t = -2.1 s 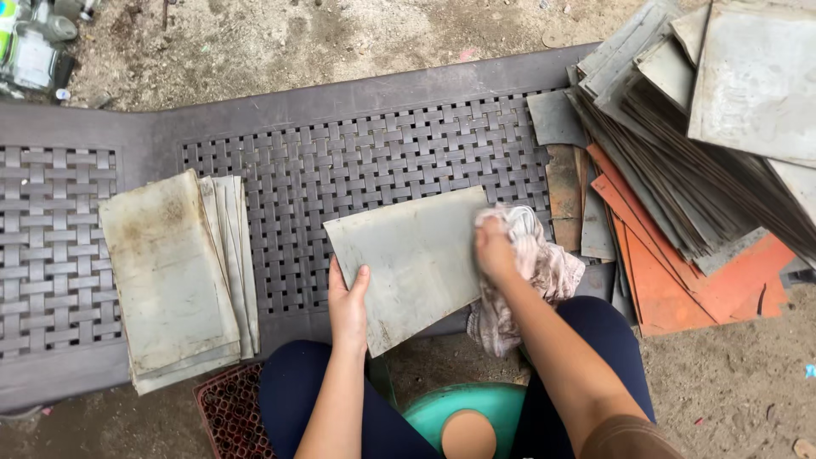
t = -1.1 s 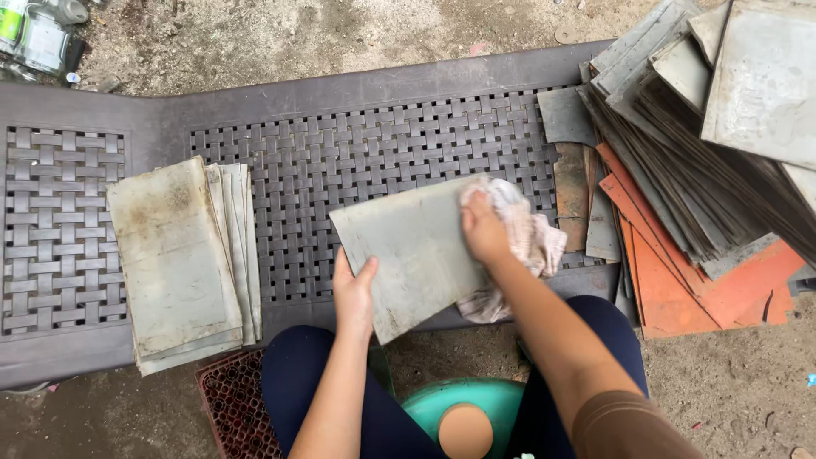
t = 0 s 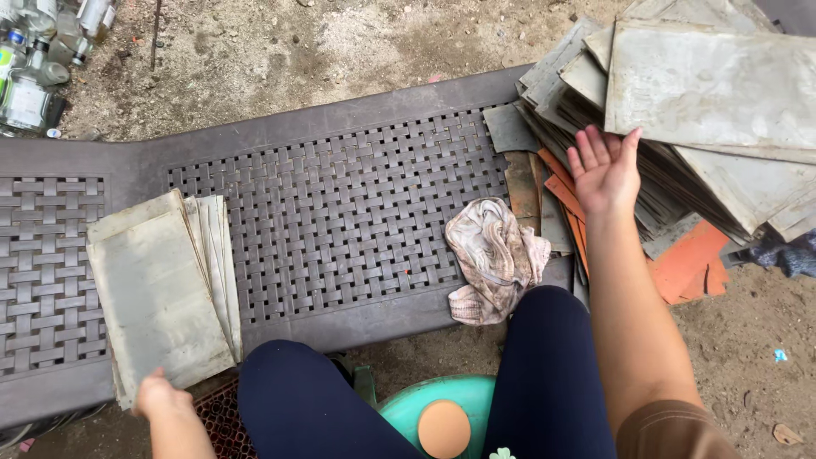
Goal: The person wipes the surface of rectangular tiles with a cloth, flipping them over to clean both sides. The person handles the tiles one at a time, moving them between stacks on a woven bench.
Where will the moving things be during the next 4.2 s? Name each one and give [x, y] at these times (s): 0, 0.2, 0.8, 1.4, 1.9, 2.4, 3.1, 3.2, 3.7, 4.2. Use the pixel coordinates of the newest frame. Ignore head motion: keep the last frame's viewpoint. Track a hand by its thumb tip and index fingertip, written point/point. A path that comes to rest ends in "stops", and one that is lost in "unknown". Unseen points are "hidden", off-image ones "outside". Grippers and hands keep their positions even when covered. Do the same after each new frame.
gray rectangular tile with a brown stain on one side: [717, 87] [717, 89] [381, 196] [389, 271] [407, 273] [386, 267] [397, 263] [400, 264] stops
stained pink-white cloth: [497, 259] [497, 259] [497, 259] [485, 246] [442, 239] [405, 247] [401, 224] [367, 236] [365, 237] [375, 223]
left hand: [162, 366]/[148, 379] [176, 307]/[128, 311] [347, 292]/[328, 271] [315, 303]/[315, 288] [336, 288]/[332, 278] [315, 285]/[296, 272] [318, 283]/[298, 269] [319, 288]/[297, 273] [322, 293]/[301, 276] [332, 288]/[312, 272]
right hand: [639, 136]/[606, 130] [624, 128]/[613, 125] [384, 324]/[379, 306] [495, 222]/[487, 221] [396, 253]/[390, 234] [338, 270]/[343, 249] [350, 234]/[344, 218] [323, 267]/[310, 248] [310, 252]/[294, 237] [318, 230]/[313, 221]

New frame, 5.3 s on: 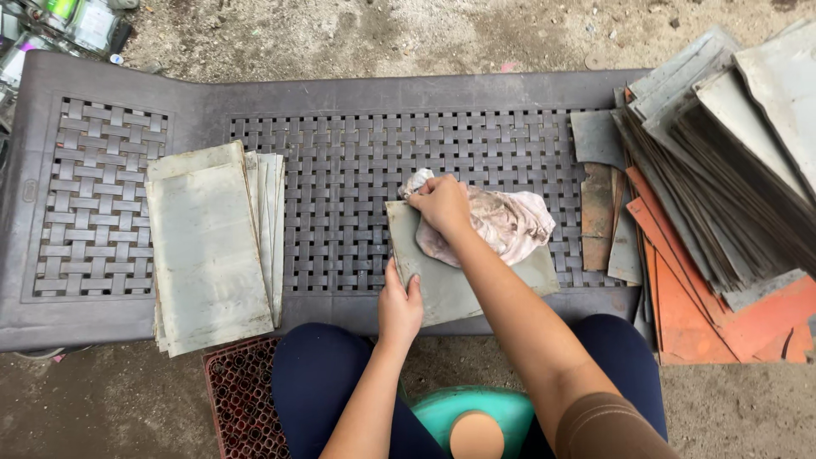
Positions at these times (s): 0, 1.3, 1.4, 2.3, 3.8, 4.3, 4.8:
gray rectangular tile with a brown stain on one side: [469, 258] [468, 252] [468, 255] [460, 259] [437, 231] [435, 232] [440, 240]
stained pink-white cloth: [485, 222] [561, 254] [518, 267] [538, 290] [546, 202] [543, 201] [552, 212]
left hand: [413, 275]/[393, 253] [416, 270]/[398, 251] [416, 274]/[401, 255] [406, 277]/[393, 258] [388, 255]/[370, 237] [383, 255]/[364, 239] [390, 264]/[372, 247]
right hand: [407, 201]/[419, 201] [505, 258]/[509, 265] [461, 279]/[467, 284] [500, 299]/[506, 301] [490, 179]/[496, 181] [501, 182]/[505, 181] [510, 186]/[511, 185]

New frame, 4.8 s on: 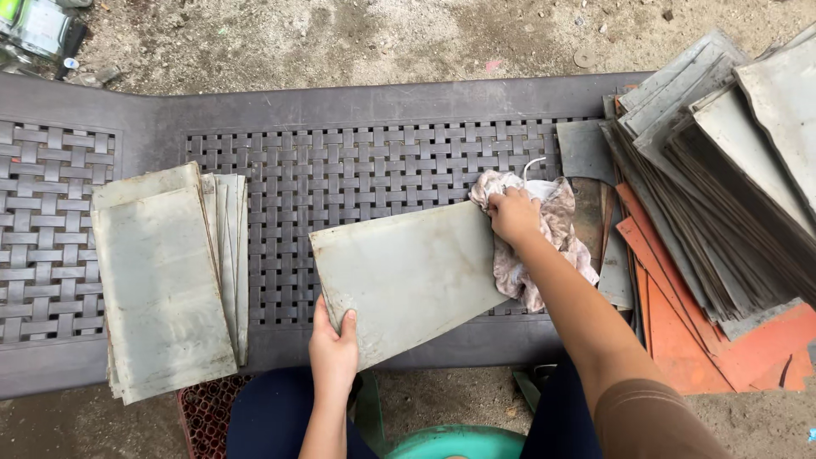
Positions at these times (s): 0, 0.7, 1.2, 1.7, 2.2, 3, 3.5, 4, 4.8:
gray rectangular tile with a brown stain on one side: [409, 280] [406, 280] [389, 294] [396, 321] [411, 323] [412, 317] [418, 317] [407, 336] [404, 319]
stained pink-white cloth: [535, 237] [532, 238] [527, 286] [400, 335] [417, 342] [495, 286] [517, 289] [525, 351] [416, 341]
left hand: [351, 312]/[332, 291] [347, 312]/[308, 277] [322, 316]/[307, 287] [277, 353]/[315, 302] [294, 352]/[333, 302] [338, 352]/[331, 306] [368, 357]/[350, 307] [353, 382]/[335, 315] [361, 384]/[328, 304]
right hand: [489, 209]/[491, 207] [495, 225]/[488, 220] [467, 306]/[470, 301] [320, 337]/[330, 332] [334, 350]/[346, 345] [581, 259]/[535, 235] [505, 319]/[540, 297] [562, 342]/[565, 321] [352, 340]/[357, 325]

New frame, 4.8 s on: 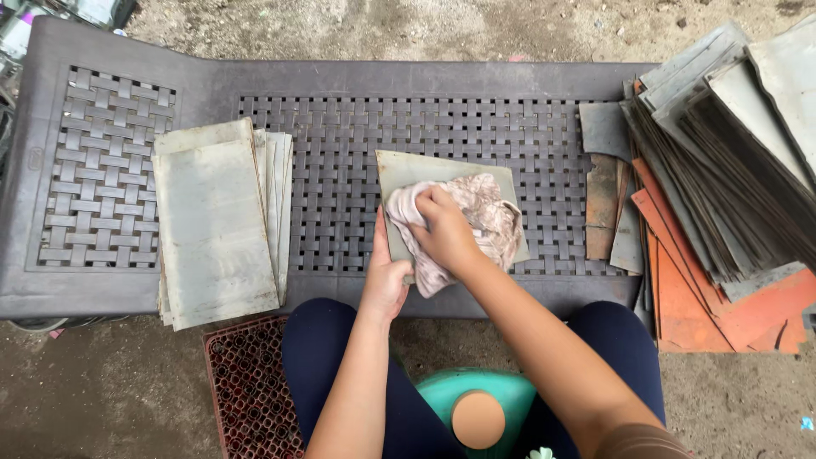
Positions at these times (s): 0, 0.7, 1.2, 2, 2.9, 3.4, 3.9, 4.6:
gray rectangular tile with a brown stain on one side: [450, 217] [462, 215] [463, 214] [466, 215] [460, 220] [475, 227] [481, 224] [495, 195]
stained pink-white cloth: [462, 229] [463, 225] [464, 217] [468, 167] [499, 227] [509, 272] [515, 285] [533, 241]
left hand: [411, 267]/[385, 204] [422, 256]/[397, 205] [422, 262]/[397, 206] [423, 264]/[400, 203] [402, 238]/[398, 214] [396, 244]/[427, 227] [401, 238]/[425, 214] [440, 231]/[437, 220]
right hand: [407, 228]/[414, 213] [414, 247]/[415, 233] [420, 235]/[419, 218] [412, 144]/[416, 132] [475, 266]/[476, 256] [470, 287]/[471, 273] [513, 278]/[509, 267] [523, 223]/[526, 205]

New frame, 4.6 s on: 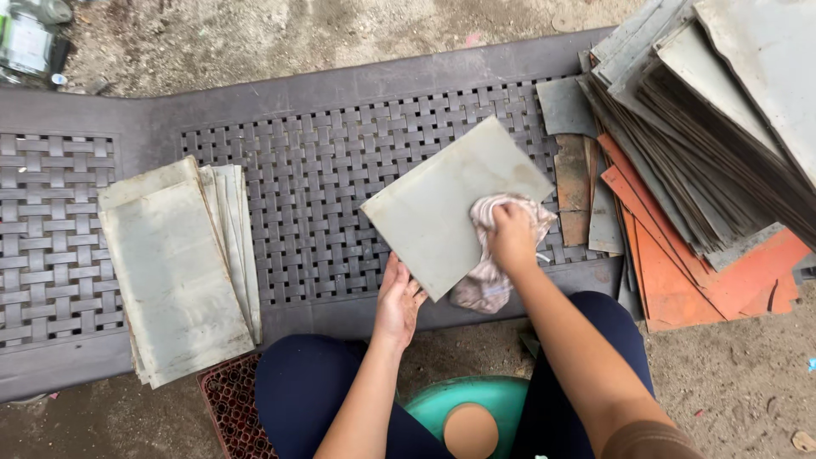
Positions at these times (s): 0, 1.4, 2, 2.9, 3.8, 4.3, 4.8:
gray rectangular tile with a brown stain on one side: [456, 205] [418, 205] [454, 220] [435, 216] [464, 284] [429, 285] [426, 291]
stained pink-white cloth: [504, 249] [599, 250] [603, 280] [535, 231] [451, 301] [539, 253] [535, 298]
left hand: [396, 263]/[396, 245] [464, 271]/[461, 219] [553, 270]/[544, 245] [369, 186]/[350, 194] [404, 301]/[406, 280] [390, 314]/[367, 285] [387, 320]/[362, 281]
right hand: [491, 231]/[491, 212] [682, 248]/[642, 212] [672, 258]/[623, 228] [516, 231]/[518, 220] [417, 327]/[424, 308] [498, 246]/[508, 239] [510, 279]/[517, 268]

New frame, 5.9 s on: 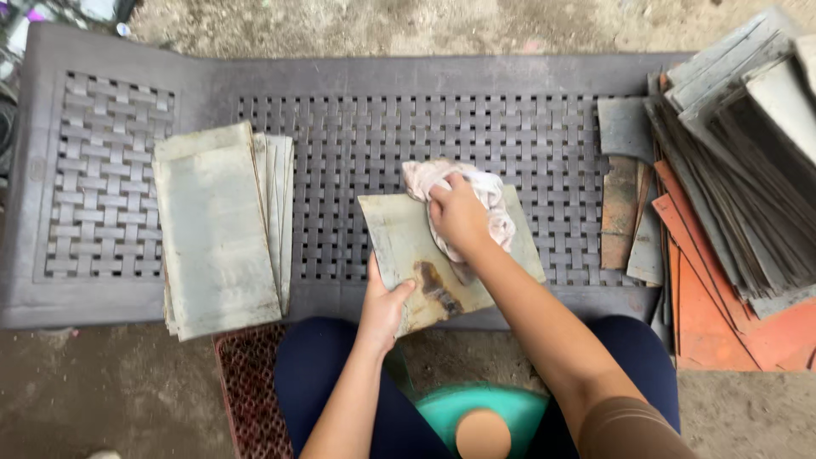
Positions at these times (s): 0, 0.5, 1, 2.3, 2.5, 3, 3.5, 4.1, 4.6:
gray rectangular tile with a brown stain on one side: [450, 255] [460, 259] [471, 261] [446, 254] [440, 250] [431, 246] [424, 244] [425, 242] [425, 236]
stained pink-white cloth: [465, 210] [423, 218] [476, 210] [515, 306] [536, 292] [548, 264] [533, 254] [505, 255] [528, 208]
left hand: [411, 284]/[384, 245] [417, 281]/[390, 238] [423, 280]/[399, 242] [370, 263]/[385, 243] [376, 259]/[377, 243] [379, 257]/[371, 237] [379, 260]/[365, 241] [377, 262]/[364, 245] [379, 253]/[366, 237]
right hand: [427, 212]/[424, 205] [393, 230]/[385, 222] [448, 206]/[445, 197] [501, 305]/[501, 295] [509, 281]/[509, 278] [531, 239]/[529, 234] [505, 230]/[505, 230] [478, 240]/[478, 238] [496, 190]/[494, 186]

